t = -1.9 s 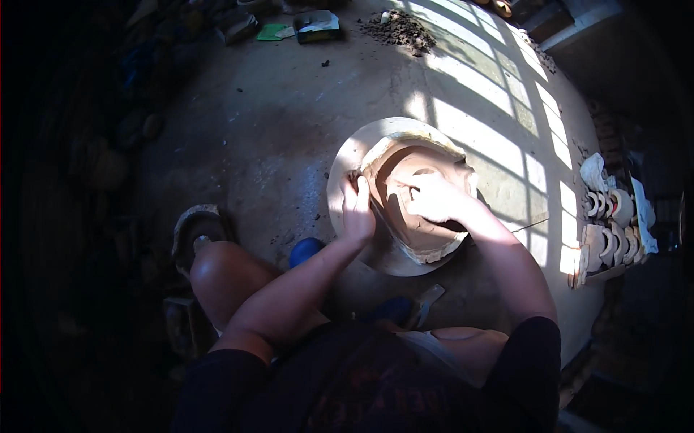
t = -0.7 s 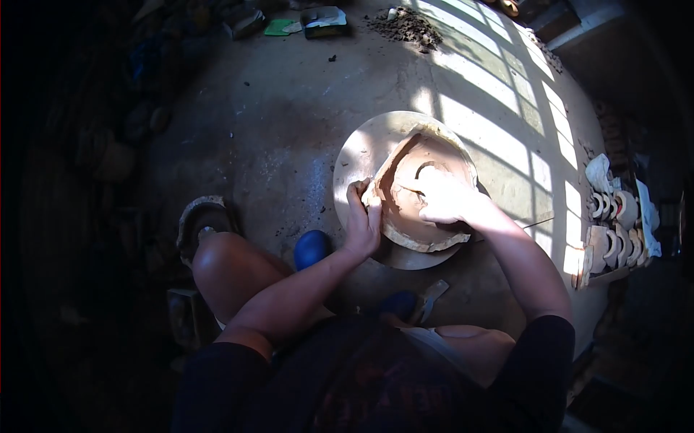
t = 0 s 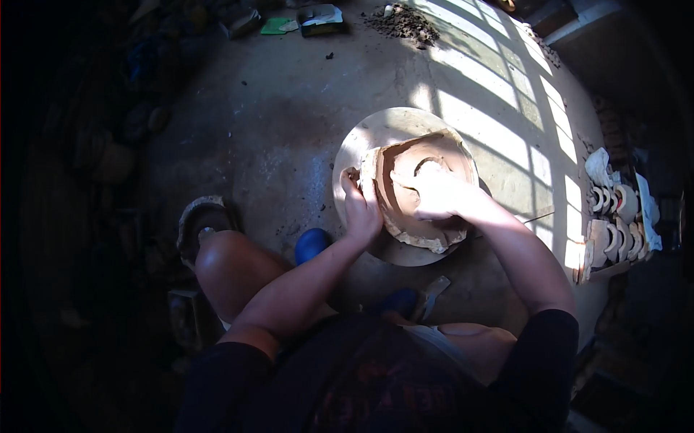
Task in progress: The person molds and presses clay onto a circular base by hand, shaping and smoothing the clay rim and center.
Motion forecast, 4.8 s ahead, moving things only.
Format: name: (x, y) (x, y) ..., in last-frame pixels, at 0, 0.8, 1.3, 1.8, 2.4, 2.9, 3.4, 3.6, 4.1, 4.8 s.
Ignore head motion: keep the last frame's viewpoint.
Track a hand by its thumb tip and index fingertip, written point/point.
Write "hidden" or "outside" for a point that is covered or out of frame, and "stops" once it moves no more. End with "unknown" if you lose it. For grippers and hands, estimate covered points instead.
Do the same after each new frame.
clay-lined round plaster mold: (419, 189) (418, 185) (418, 182) (421, 184) (424, 181) (423, 184) (426, 185) (424, 185) (423, 181) (431, 173)
small lump of clay: (354, 175) (359, 168) (358, 174) (357, 139) (361, 186) (350, 175) (380, 198) (389, 210) (364, 171) (425, 223)
left hand: (369, 178)/(352, 166) (375, 174)/(363, 161) (369, 180)/(357, 166) (368, 144)/(357, 134) (376, 191)/(360, 180) (367, 179)/(350, 171) (397, 198)/(383, 197) (403, 214)/(390, 212) (381, 172)/(364, 165) (433, 221)/(433, 230)
right hand: (424, 204)/(402, 174) (427, 208)/(409, 181) (431, 204)/(410, 179) (438, 218)/(421, 201) (452, 189)/(456, 196) (452, 185)/(457, 195) (451, 186)/(460, 194) (450, 185)/(459, 195) (450, 189)/(458, 191) (436, 236)/(438, 223)

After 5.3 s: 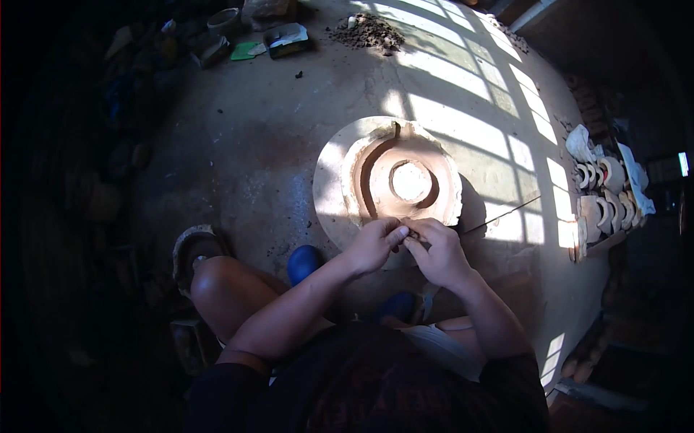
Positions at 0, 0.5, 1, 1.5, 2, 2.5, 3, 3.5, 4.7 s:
small lump of clay: (403, 231) (327, 159) (336, 165) (337, 166) (336, 169) (335, 171) (353, 229) (339, 207) (346, 208)
left hand: (409, 228)/(407, 240) (336, 157)/(330, 154) (346, 165)/(342, 161) (346, 168)/(342, 163) (347, 171)/(342, 165) (348, 173)/(342, 168) (367, 229)/(354, 223) (352, 206)/(339, 201) (358, 207)/(347, 205)
right hand: (409, 240)/(411, 230) (423, 167)/(422, 163) (415, 161)/(412, 157) (426, 172)/(429, 162) (401, 174)/(395, 165) (421, 163)/(424, 162) (430, 178)/(435, 180) (429, 183)/(436, 188) (428, 196)/(430, 195)

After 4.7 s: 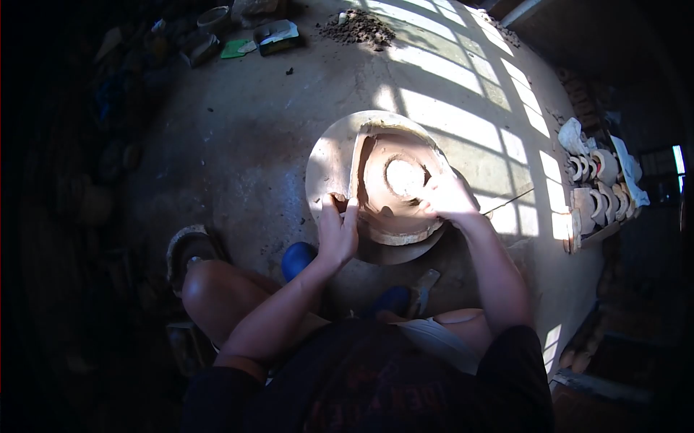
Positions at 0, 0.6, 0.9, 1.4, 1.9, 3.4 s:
small lump of clay: (339, 202) (376, 229) (362, 198) (326, 192) stops
left hand: (352, 201)/(341, 200) (392, 237)/(380, 228) (380, 210)/(364, 197) (337, 192)/(329, 188) (333, 195)/(325, 188) (341, 191)/(335, 192)
right hand: (422, 189)/(424, 188) (430, 169)/(425, 166) (432, 181)/(428, 176) (410, 196)/(411, 195) (390, 188)/(376, 173) (410, 246)/(390, 217)

